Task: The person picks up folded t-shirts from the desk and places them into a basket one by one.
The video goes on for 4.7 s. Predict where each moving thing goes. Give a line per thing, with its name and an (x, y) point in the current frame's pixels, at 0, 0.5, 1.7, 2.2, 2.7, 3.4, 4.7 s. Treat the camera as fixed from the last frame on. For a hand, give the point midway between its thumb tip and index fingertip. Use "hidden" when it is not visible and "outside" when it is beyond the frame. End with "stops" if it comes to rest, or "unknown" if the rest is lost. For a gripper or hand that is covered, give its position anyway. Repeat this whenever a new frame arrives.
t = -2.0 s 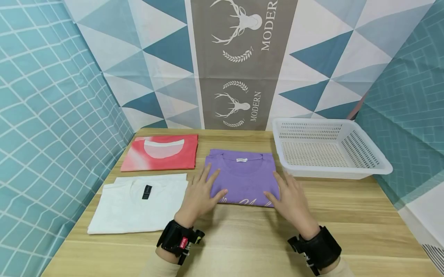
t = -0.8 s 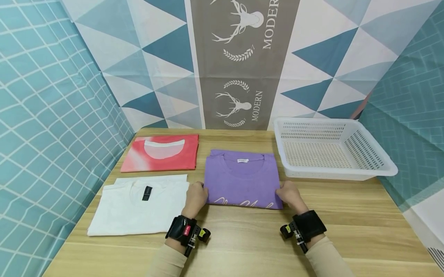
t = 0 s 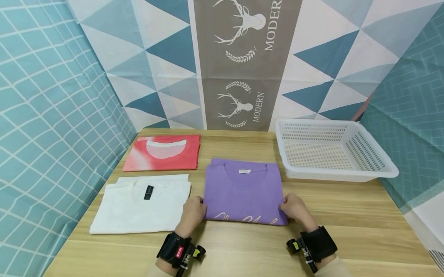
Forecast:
folded purple t-shirt: (244, 193) (245, 207) (245, 207) (245, 207) (245, 206) (246, 204) (258, 196)
left hand: (199, 208) (197, 222) (206, 189) (207, 185) (208, 184) (211, 185) (221, 180)
right hand: (282, 210) (284, 225) (274, 191) (272, 191) (273, 188) (272, 185) (289, 181)

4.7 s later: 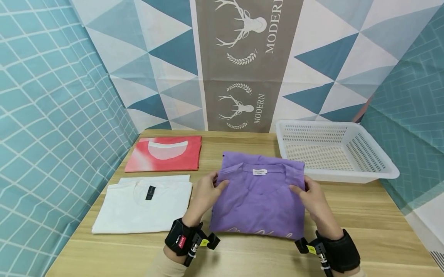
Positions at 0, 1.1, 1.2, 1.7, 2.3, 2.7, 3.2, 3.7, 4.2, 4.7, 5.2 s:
folded purple t-shirt: (259, 196) (292, 185) (296, 184) (315, 177) (334, 164) (343, 154) (347, 139) (352, 131) (348, 132) (344, 144) (346, 147)
left hand: (223, 180) (251, 175) (253, 174) (269, 168) (285, 154) (291, 142) (298, 126) (306, 119) (303, 122) (303, 135) (306, 143)
right hand: (290, 182) (327, 173) (333, 171) (352, 162) (380, 149) (393, 138) (398, 122) unknown

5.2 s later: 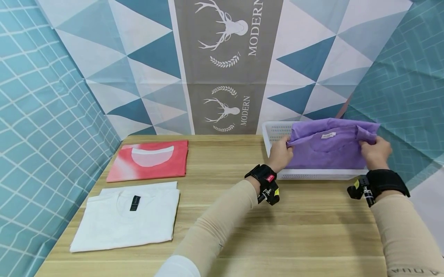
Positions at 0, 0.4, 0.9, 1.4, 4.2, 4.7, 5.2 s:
folded purple t-shirt: (329, 146) (328, 148) (327, 148) (323, 150) (305, 153) stops
right hand: (367, 139) (365, 143) (361, 146) (353, 151) (326, 167) unknown

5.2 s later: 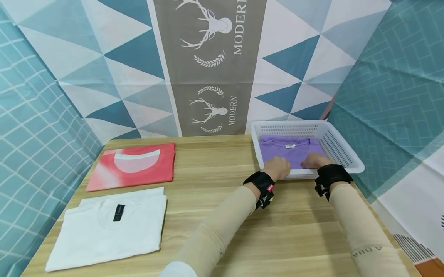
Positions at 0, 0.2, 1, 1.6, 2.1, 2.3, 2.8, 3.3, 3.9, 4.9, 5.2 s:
folded white t-shirt: (110, 229) (110, 229) (110, 229) (110, 229) (110, 229) (110, 229) (110, 229) (110, 229) (115, 227) (166, 226) (166, 226)
left hand: (282, 170) (283, 170) (282, 168) (249, 181) (194, 197) (170, 207) (89, 230) (43, 258) (47, 258) (107, 252) (110, 237)
right hand: (303, 168) (300, 164) (290, 161) (262, 176) (214, 195) (198, 201) (167, 216) (152, 228) (151, 236) (207, 233) (205, 219)

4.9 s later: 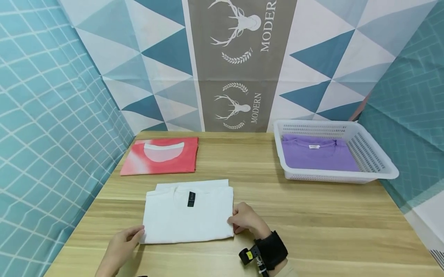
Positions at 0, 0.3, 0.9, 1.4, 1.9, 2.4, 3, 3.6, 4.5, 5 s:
folded white t-shirt: (189, 212) (189, 213) (209, 214) (237, 215) (243, 217) (243, 217) (243, 216) (243, 215) (244, 210) (245, 206)
left hand: (136, 231) (139, 218) (163, 217) (190, 217) (197, 213) (198, 203) (203, 199) (202, 198) (204, 196) (205, 195)
right hand: (227, 223) (225, 210) (247, 211) (272, 213) (278, 213) (275, 207) (274, 203) (275, 200) (278, 196) (280, 195)

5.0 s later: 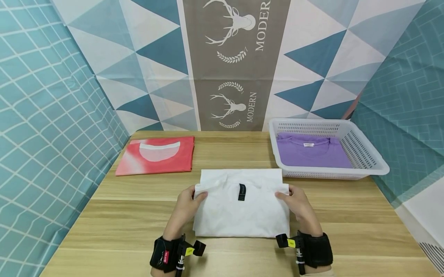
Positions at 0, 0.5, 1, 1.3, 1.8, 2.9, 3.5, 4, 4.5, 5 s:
folded white t-shirt: (241, 204) (245, 198) (249, 195) (254, 191) (269, 186) (297, 177) (313, 171) (323, 162) (330, 154) (336, 146)
left hand: (201, 194) (205, 189) (209, 183) (215, 181) (229, 175) (255, 166) (271, 160) (281, 152) (287, 144) (294, 136)
right hand: (275, 193) (280, 190) (286, 185) (292, 184) (307, 181) (342, 172) (361, 166) (373, 157) unknown

